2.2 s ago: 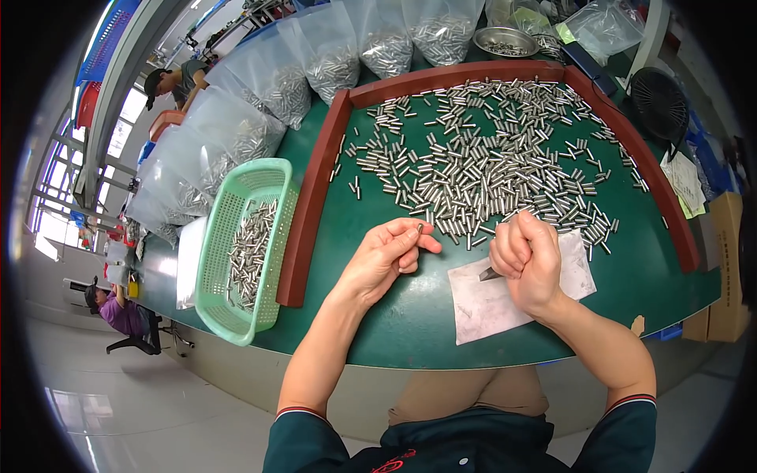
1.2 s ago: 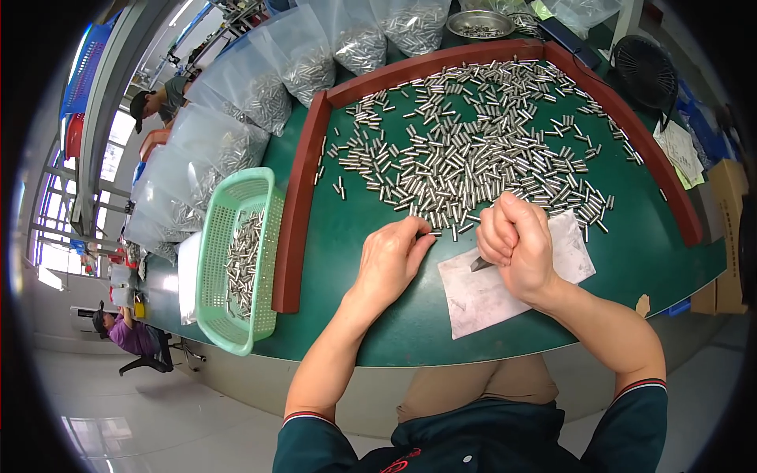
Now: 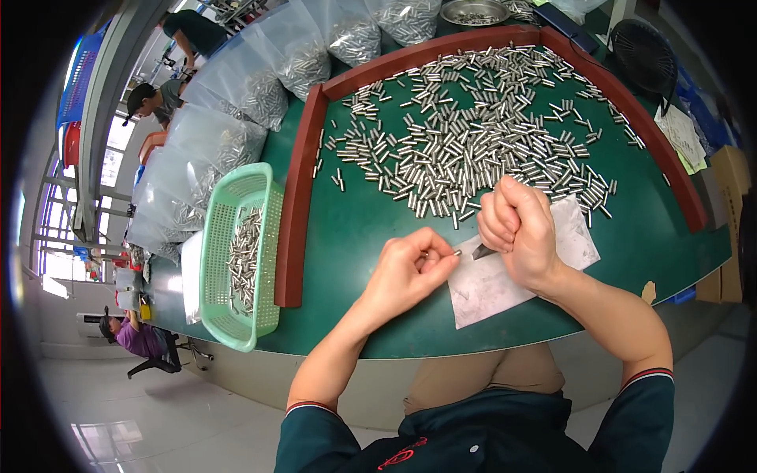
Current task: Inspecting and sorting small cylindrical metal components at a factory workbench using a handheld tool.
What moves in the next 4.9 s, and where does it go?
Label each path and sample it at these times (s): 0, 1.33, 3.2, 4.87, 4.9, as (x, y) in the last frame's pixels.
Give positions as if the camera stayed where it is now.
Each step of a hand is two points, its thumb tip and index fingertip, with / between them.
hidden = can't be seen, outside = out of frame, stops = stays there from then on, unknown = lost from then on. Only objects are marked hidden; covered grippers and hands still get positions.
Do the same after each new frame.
left hand: (446, 260)/(439, 257) (454, 270)/(446, 269) (397, 205)/(400, 195) (420, 234)/(418, 232) (421, 234)/(417, 232)

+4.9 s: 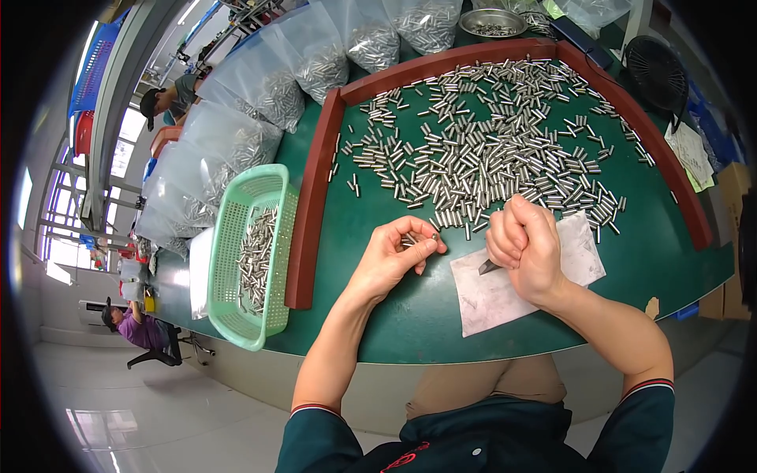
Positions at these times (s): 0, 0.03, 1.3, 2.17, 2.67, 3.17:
small silver metal cylinder: (435, 238) (435, 238) (473, 274) (474, 268) (419, 236) hidden
left hand: (434, 242)/(431, 240) (434, 242)/(431, 240) (466, 281)/(456, 278) (470, 272)/(460, 272) (411, 219)/(424, 230) (434, 234)/(415, 230)

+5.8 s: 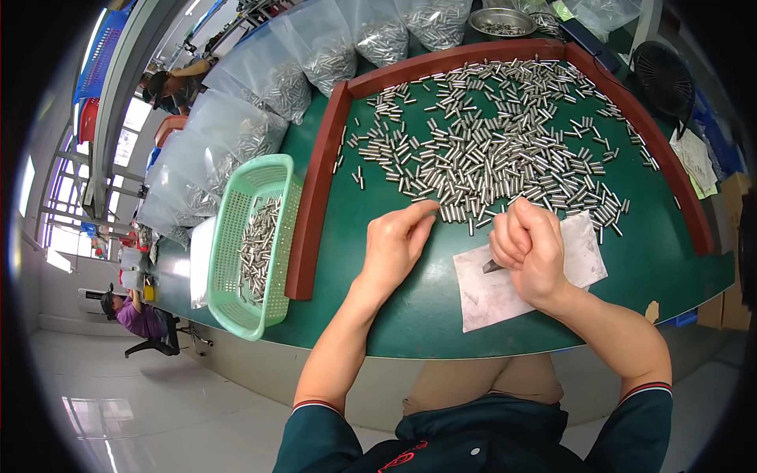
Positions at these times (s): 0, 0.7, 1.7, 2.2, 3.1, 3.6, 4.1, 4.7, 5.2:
small silver metal cylinder: hidden (443, 225) (441, 222) (441, 221) (462, 270) (462, 271) (460, 271) (462, 269) (432, 236)
left hand: (426, 219)/(428, 213) (433, 231)/(437, 221) (436, 226)/(438, 222) (436, 225)/(437, 224) (456, 278)/(452, 270) (455, 280)/(449, 273) (455, 278)/(449, 272) (455, 274)/(449, 269) (424, 229)/(435, 239)

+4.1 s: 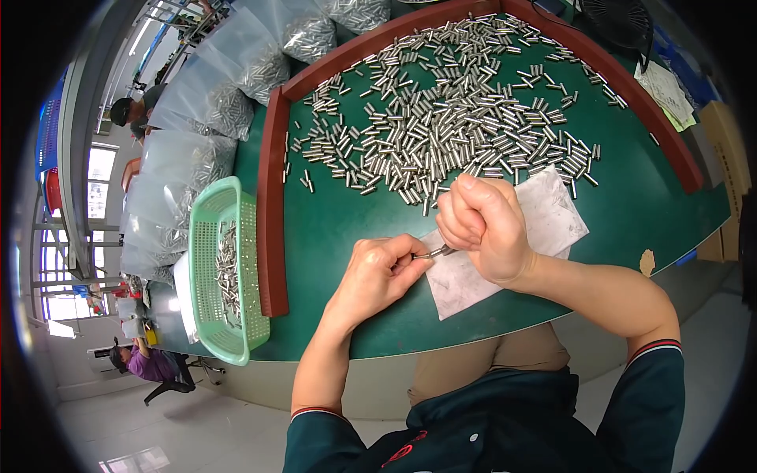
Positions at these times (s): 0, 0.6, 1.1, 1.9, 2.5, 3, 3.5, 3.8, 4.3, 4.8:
small silver metal cylinder: (426, 254) (427, 252) (384, 225) hidden hidden hidden hidden hidden hidden hidden
small silver metal cylinder: hidden hidden hidden hidden (433, 247) (433, 247) (427, 240) (416, 236) (392, 225) hidden
left hand: (422, 263)/(415, 256) (421, 258)/(413, 255) (374, 219)/(388, 227) (394, 211)/(398, 198) (426, 254)/(415, 250) (428, 255)/(417, 252) (429, 250)/(418, 248) (413, 240)/(410, 243) (377, 211)/(397, 222) (371, 197)/(366, 193)

